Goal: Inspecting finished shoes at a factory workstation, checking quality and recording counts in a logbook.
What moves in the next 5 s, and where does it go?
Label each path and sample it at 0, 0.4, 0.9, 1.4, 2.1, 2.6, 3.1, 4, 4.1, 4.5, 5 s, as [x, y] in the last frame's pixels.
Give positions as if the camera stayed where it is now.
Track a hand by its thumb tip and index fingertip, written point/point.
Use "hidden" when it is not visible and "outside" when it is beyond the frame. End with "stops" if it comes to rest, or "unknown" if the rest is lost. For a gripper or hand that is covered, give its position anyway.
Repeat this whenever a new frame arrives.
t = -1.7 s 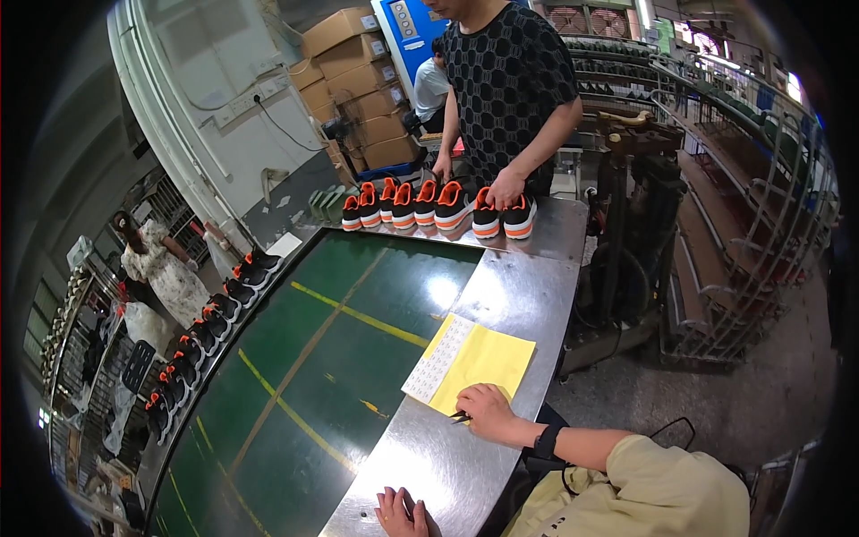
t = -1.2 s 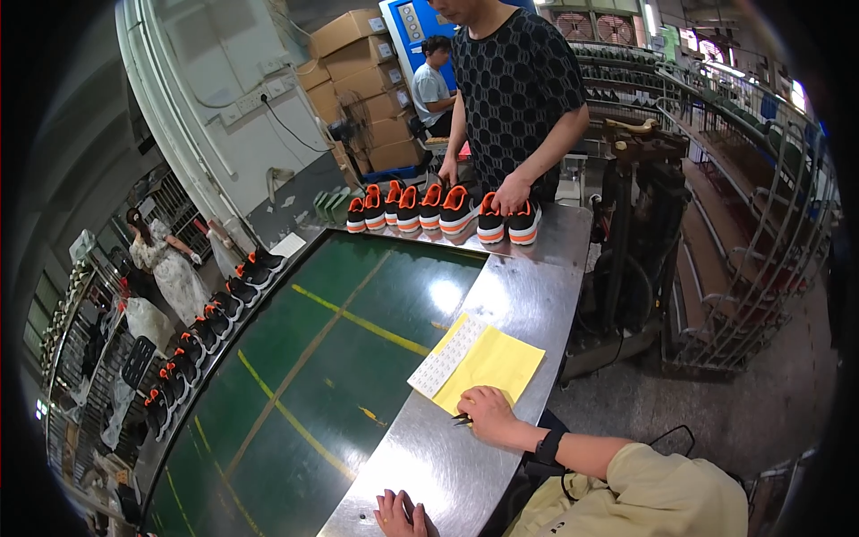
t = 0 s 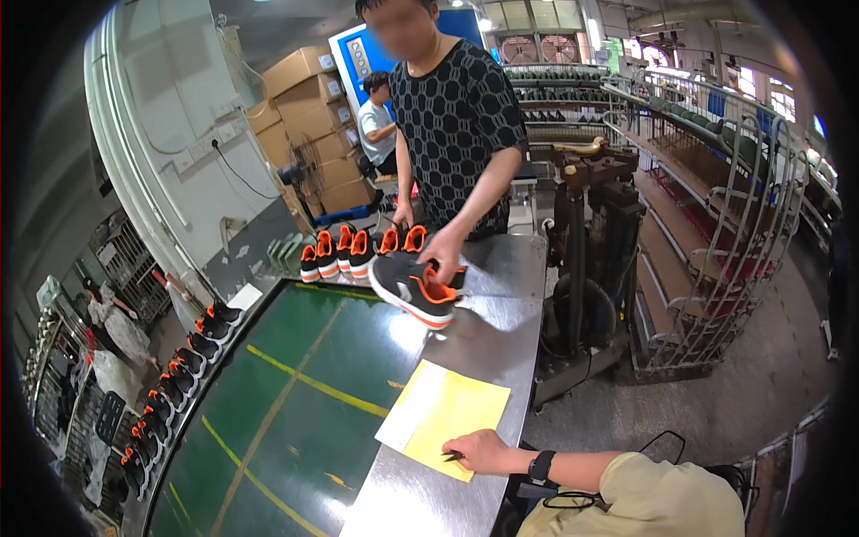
black thread snips: [454, 455] [463, 451] [463, 437] hidden hidden hidden hidden hidden hidden hidden hidden
black and orange sneaker: [409, 291] [409, 291] [409, 291] [360, 352] [348, 374] [331, 408] outside outside outside outside outside
black and orange sneaker: [443, 274] [443, 274] [443, 274] [368, 327] [364, 340] [352, 365] [355, 491] [363, 495] stops
left hand: outside outside outside outside outside [484, 478]/[458, 460] [489, 456]/[466, 440] outside outside outside/[345, 535] outside/[363, 532]
right hand: [456, 455]/[446, 450] [457, 453]/[444, 443] [459, 440]/[446, 431] [403, 379]/[388, 358] [393, 381]/[381, 364] [376, 410]/[364, 390] [406, 527]/[391, 512] outside outside outside outside

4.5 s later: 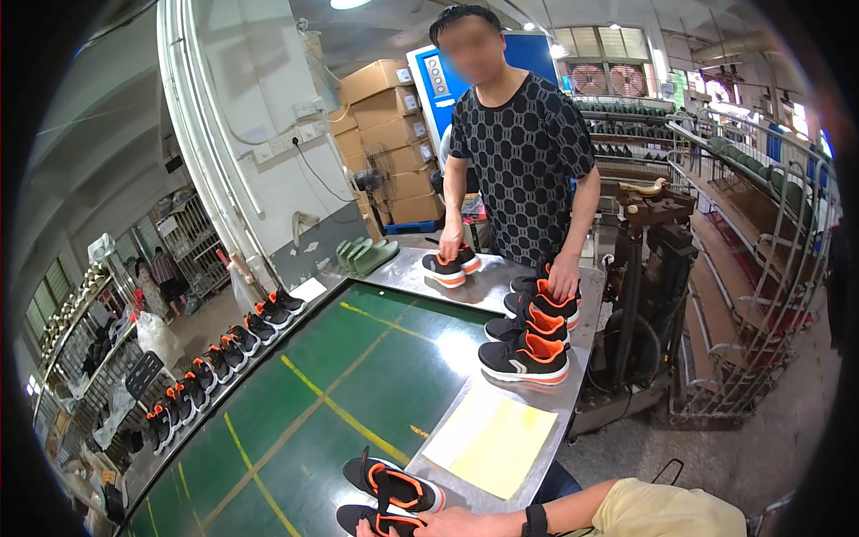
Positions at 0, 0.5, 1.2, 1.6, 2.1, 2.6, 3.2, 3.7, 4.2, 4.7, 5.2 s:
black thread snips: hidden hidden outside [414, 498] [464, 515] [449, 514] [467, 506] [469, 502] [487, 454] [498, 451] [498, 451]
black and orange sneaker: [380, 524] [406, 533] outside outside outside outside outside outside [375, 533] [373, 536] hidden
black and orange sneaker: [393, 485] [393, 485] [393, 485] [389, 487] [429, 521] [429, 526] [408, 527] [414, 519] stops
left hand: [395, 528]/[365, 520] [392, 525]/[384, 519] [368, 519]/[374, 519] [384, 535]/[378, 529] outside/[357, 521] [391, 517]/[373, 495] outside [372, 533]/[358, 522] outside outside outside
right hand: outside outside outside [422, 508]/[413, 490] [461, 535]/[455, 517] [452, 532]/[440, 507] [454, 528]/[442, 507] [461, 515]/[453, 509] [494, 469]/[485, 452] [451, 420]/[443, 420] [437, 436]/[439, 435]

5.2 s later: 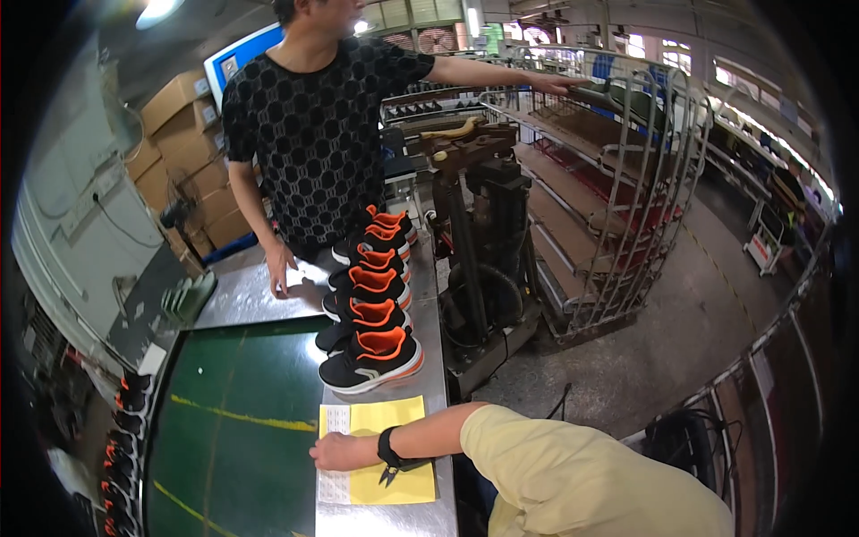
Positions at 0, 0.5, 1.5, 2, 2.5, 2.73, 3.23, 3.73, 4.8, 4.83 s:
right hand: [329, 464]/[331, 462] [327, 464]/[330, 461] [299, 447]/[302, 444] outside outside outside outside outside outside outside

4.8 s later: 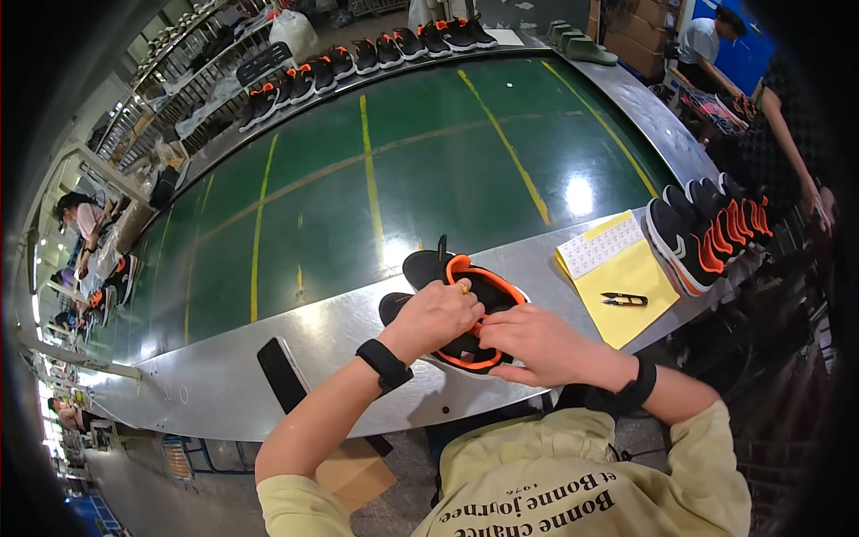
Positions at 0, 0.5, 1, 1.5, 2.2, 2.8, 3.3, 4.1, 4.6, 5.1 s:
black thread snips: [624, 299] [624, 299] [624, 299] [624, 299] [611, 305] [602, 310] [707, 252] [620, 316] [520, 371] [467, 411]
black and orange sneaker: [450, 340] [439, 348] [435, 337] [415, 344] [208, 379] hidden hidden [197, 387] stops
black and orange sneaker: [471, 282] [474, 294] [471, 285] [438, 278] [235, 372] hidden hidden [223, 379] stops
black and orange sneaker: [682, 247] [682, 247] [682, 247] [682, 247] [682, 247] [682, 247] [677, 242] [547, 242] [446, 335] [442, 340]
black and orange sneaker: [701, 232] [701, 232] [701, 232] [701, 232] [701, 232] [701, 232] [696, 221] [594, 202] [492, 306] [493, 312]
left hand: [468, 318]/[468, 313] [475, 327]/[474, 322] [467, 315]/[468, 309] [443, 301]/[442, 295] [204, 366]/[195, 348] [259, 295]/[253, 277] [568, 327]/[581, 303] [504, 297]/[481, 265] [451, 347]/[428, 313] [416, 297]/[418, 295]
right hand: [497, 370]/[493, 350] [493, 386]/[473, 364] [485, 375]/[489, 353] [474, 375]/[458, 349] [615, 293]/[610, 273] [601, 299]/[609, 293] [692, 249]/[700, 245] [587, 283]/[603, 251] [508, 377]/[507, 353] [483, 418]/[464, 402]

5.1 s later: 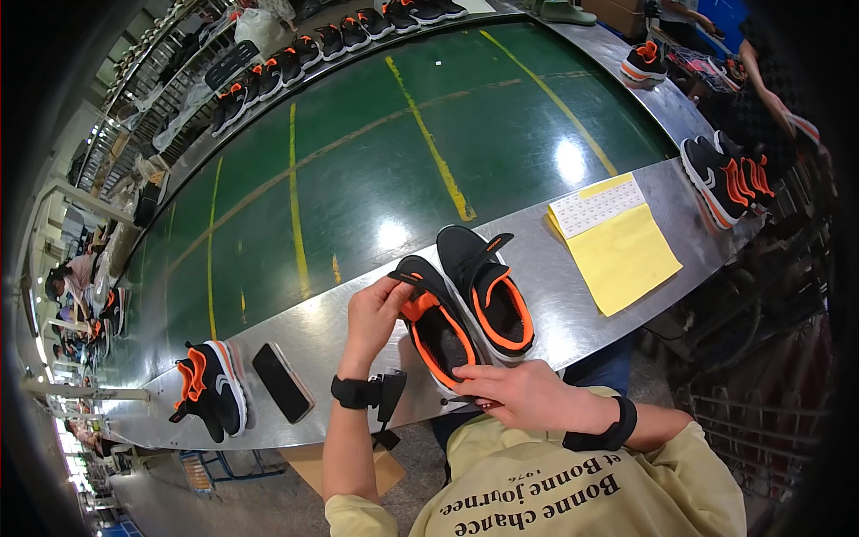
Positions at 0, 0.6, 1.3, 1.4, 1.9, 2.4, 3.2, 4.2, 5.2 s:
black thread snips: [466, 400] [524, 276] hidden hidden hidden [494, 359] [548, 285] [497, 367] [612, 272]
black and orange sneaker: [435, 326] [431, 325] [437, 341] [431, 340] [418, 341] [429, 336] [400, 318] [374, 330] [411, 329]
black and orange sneaker: [486, 291] [484, 287] [511, 307] [504, 308] [505, 298] [498, 285] [498, 285] [491, 285] [507, 290]
left hand: [403, 284]/[406, 281] [427, 345]/[410, 323] [419, 374]/[437, 350] [411, 374]/[431, 350] [401, 370]/[414, 347] [416, 380]/[425, 356] [426, 356]/[374, 327] [347, 354]/[350, 339] [395, 357]/[386, 342]
right hand: [484, 405]/[462, 390] [512, 296]/[518, 262] [543, 319]/[520, 309] [538, 320]/[516, 315] [537, 313]/[518, 297] [489, 374]/[489, 341] [552, 292]/[544, 284] [520, 357]/[508, 351] [566, 202]/[565, 202]

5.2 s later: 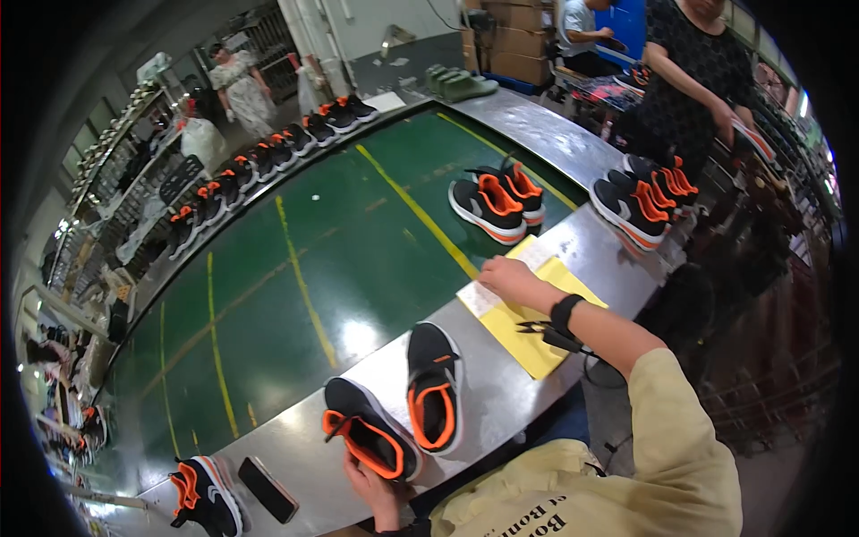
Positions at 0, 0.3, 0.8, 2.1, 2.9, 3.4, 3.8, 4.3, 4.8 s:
black and orange sneaker: [372, 428] [381, 429] [378, 427] [378, 417] [372, 418] [380, 417] [382, 418] [392, 407] [374, 402]
left hand: [362, 455]/[352, 443] [370, 456]/[361, 445] [371, 451]/[362, 442] [379, 431]/[366, 432] [381, 444]/[365, 433] [391, 445]/[371, 434] [386, 436]/[363, 427] [381, 429]/[365, 414] [412, 411]/[374, 377]
right hand: [488, 284]/[488, 284] [493, 288]/[490, 284] [491, 286]/[488, 283] [396, 416]/[407, 412] [408, 446]/[410, 436] [412, 442]/[412, 434] [387, 429]/[386, 422] [447, 415]/[441, 375] [545, 348]/[546, 325]

